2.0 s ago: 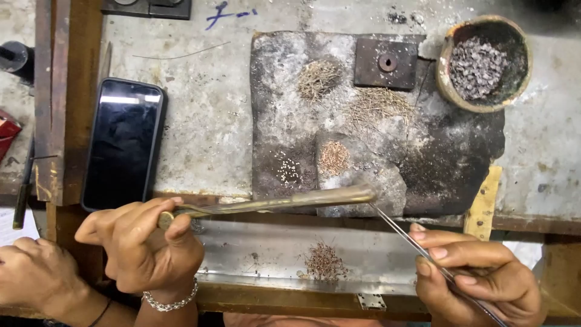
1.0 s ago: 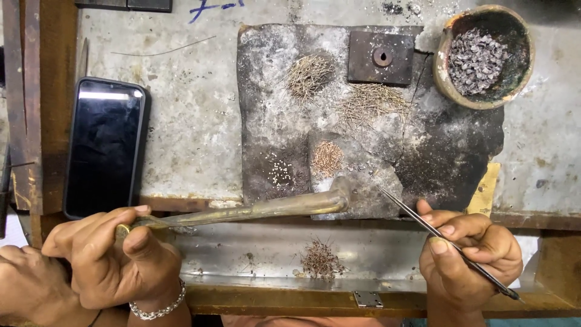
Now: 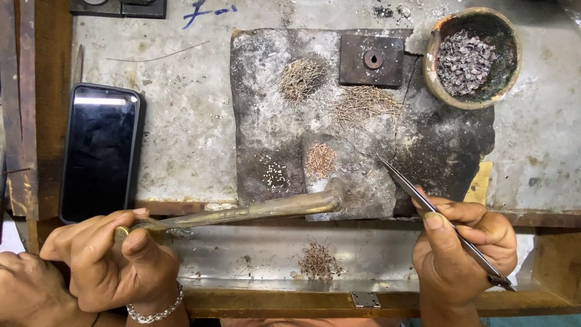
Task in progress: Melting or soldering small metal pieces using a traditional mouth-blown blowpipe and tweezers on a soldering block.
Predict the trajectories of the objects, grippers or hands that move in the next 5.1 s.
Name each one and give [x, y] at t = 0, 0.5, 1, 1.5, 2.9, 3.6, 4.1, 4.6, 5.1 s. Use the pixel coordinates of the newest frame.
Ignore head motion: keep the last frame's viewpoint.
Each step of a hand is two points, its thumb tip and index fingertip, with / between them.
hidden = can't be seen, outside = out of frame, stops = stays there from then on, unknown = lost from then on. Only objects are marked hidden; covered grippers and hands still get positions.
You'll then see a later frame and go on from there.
brass blowpipe torch: [234, 213] [233, 215] [233, 217] [259, 219] [257, 222] [256, 222] [227, 218] stops
long steel tweezers: [444, 224] [442, 240] [441, 242] [438, 247] [434, 248] [434, 248] [430, 244] [434, 246] [447, 256]
left hand: [131, 233]/[128, 227] [129, 232]/[126, 224] [130, 232]/[126, 223] [156, 228]/[150, 213] [155, 227]/[149, 214] [154, 229]/[147, 216] [124, 236]/[116, 222] [118, 230]/[117, 222] [119, 230]/[115, 222]
right hand: [435, 217]/[461, 240] [427, 245]/[456, 250] [428, 245]/[460, 255] [424, 250]/[455, 256] [419, 252]/[449, 258] [419, 253]/[448, 256] [421, 254]/[449, 257] [425, 253]/[456, 256] [428, 256]/[460, 264]

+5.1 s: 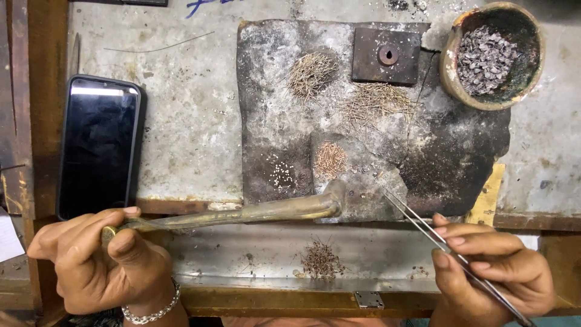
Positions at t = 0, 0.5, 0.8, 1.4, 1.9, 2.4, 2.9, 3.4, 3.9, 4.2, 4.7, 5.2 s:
brass blowpipe torch: [229, 216] [226, 218] [226, 218] [227, 218] [247, 217] [257, 220] [255, 221] [244, 218] [252, 221] [258, 220] [260, 219] [244, 217]
long steel tweezers: [459, 260] [427, 257] [422, 256] [416, 253] [446, 251] [437, 258] stops
left hand: [120, 232]/[116, 223] [114, 234]/[114, 222] [114, 234]/[114, 222] [114, 235]/[113, 225] [142, 230]/[136, 215] [149, 226]/[142, 213] [147, 228]/[141, 215] [133, 228]/[132, 214] [142, 228]/[135, 216] [150, 226]/[143, 214] [151, 226]/[144, 216] [132, 230]/[128, 217]
right hand: [439, 259]/[473, 269] [411, 254]/[421, 277] [402, 261]/[414, 278] [396, 269]/[411, 278] [433, 252]/[464, 264] [422, 262]/[451, 267] stops

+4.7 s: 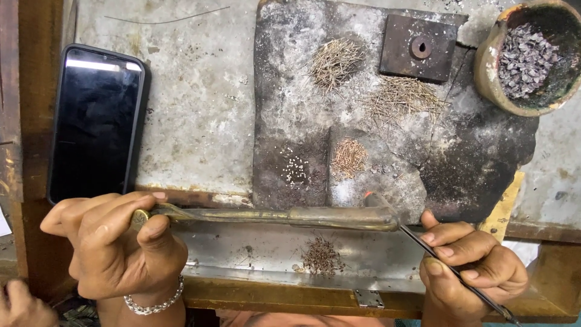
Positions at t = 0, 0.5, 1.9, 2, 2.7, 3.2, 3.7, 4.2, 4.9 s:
brass blowpipe torch: [271, 216] [255, 213] [241, 219] [238, 222] [250, 216] [252, 212] [290, 215] [293, 212] [271, 211]
long steel tweezers: [455, 272] [451, 269] [448, 275] [457, 278] [453, 257] [445, 257] [456, 276] [455, 278] [441, 266]
left hand: [156, 219]/[148, 206] [136, 222]/[130, 207] [126, 230]/[121, 213] [120, 236]/[119, 218] [138, 229]/[131, 214] [139, 222]/[134, 213] [183, 223]/[171, 204] [184, 211]/[177, 203] [160, 223]/[151, 210]
right hand: [435, 270]/[464, 275] [434, 266]/[464, 278] [434, 278]/[472, 286] [443, 281]/[483, 290] [432, 253]/[468, 272] [423, 252]/[450, 272] [440, 277]/[475, 290] [434, 269]/[466, 284] [418, 265]/[450, 293]

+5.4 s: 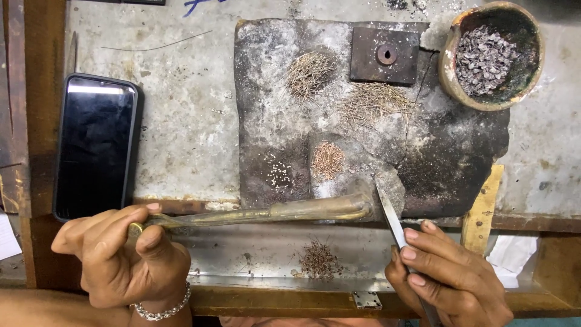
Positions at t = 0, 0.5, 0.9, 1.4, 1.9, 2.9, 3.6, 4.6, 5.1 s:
brass blowpipe torch: [256, 215] [268, 213] [274, 214] [263, 217] [275, 219] [276, 216] [276, 215] [252, 211] [248, 210]
long steel tweezers: [411, 258] [448, 258] [454, 254] [452, 254] [451, 255] [451, 256] [453, 257] [446, 251] [451, 254]
left hand: [143, 230]/[140, 219] [162, 225]/[156, 211] [173, 222]/[162, 210] [158, 231]/[151, 217] [172, 224]/[164, 212] [174, 221]/[168, 210] [172, 221]/[166, 212] [146, 226]/[141, 215] [147, 225]/[141, 213]
right hand: [390, 263]/[414, 281] [437, 255]/[468, 275] [441, 252]/[471, 265] [437, 252]/[466, 265] [431, 254]/[461, 261] [431, 255]/[460, 261] [431, 252]/[462, 262] [433, 254]/[463, 263] [440, 256]/[469, 264]

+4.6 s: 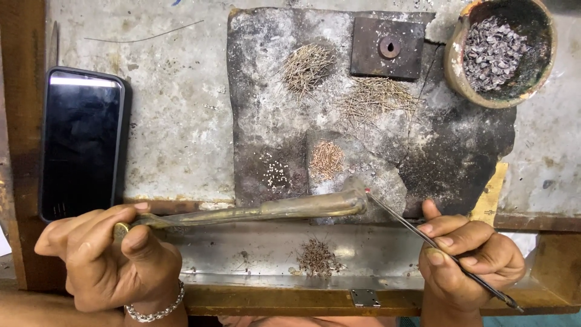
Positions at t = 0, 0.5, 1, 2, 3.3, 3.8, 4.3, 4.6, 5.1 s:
brass blowpipe torch: [246, 213] [243, 213] [241, 215] [233, 211] [234, 205] [230, 203] [220, 200] [216, 203] [214, 207]
long steel tweezers: [447, 253] [452, 256] [461, 253] [498, 214] [473, 196] [486, 195] [493, 204] [499, 218] [474, 230]
left hand: [132, 233]/[129, 219] [134, 232]/[128, 217] [129, 233]/[125, 222] [111, 230]/[116, 225] [112, 233]/[116, 224] [102, 240]/[113, 225] [91, 237]/[105, 225] [83, 236]/[93, 229] [85, 241]/[90, 229]
right hand: [433, 256]/[465, 266] [440, 258]/[471, 267] [451, 254]/[483, 262] [450, 199]/[494, 206] [436, 169]/[475, 193] [445, 167]/[487, 196] [453, 181]/[499, 206] [455, 200]/[499, 221] [435, 207]/[473, 234]

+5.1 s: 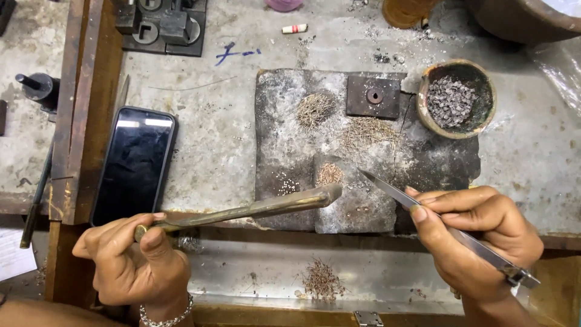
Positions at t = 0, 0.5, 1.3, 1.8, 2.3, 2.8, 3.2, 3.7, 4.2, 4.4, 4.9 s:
brass blowpipe torch: [241, 212] [242, 214] [240, 214] [244, 213] [271, 222] [284, 224] [285, 225] [285, 228] [280, 233] [281, 233] [284, 232]
long steel tweezers: [446, 226] [466, 213] [433, 224] [475, 203] [458, 248] [451, 247] [448, 246] [445, 248] [439, 251] stops
left hand: [148, 228]/[146, 224] [150, 228]/[148, 224] [150, 226]/[147, 224] [155, 223]/[151, 222] [187, 226]/[180, 217] [200, 225]/[193, 216] [203, 224]/[196, 217] [204, 227]/[193, 218] [193, 230]/[186, 222] [195, 231]/[187, 223] [198, 230]/[191, 222]
right hand: [416, 210]/[446, 229] [434, 195]/[466, 206] [400, 217]/[436, 221] [458, 200]/[488, 203] [447, 247]/[475, 251] [442, 247]/[468, 251] [439, 248]/[466, 252] [441, 251]/[464, 256] [435, 257]/[458, 260] stops

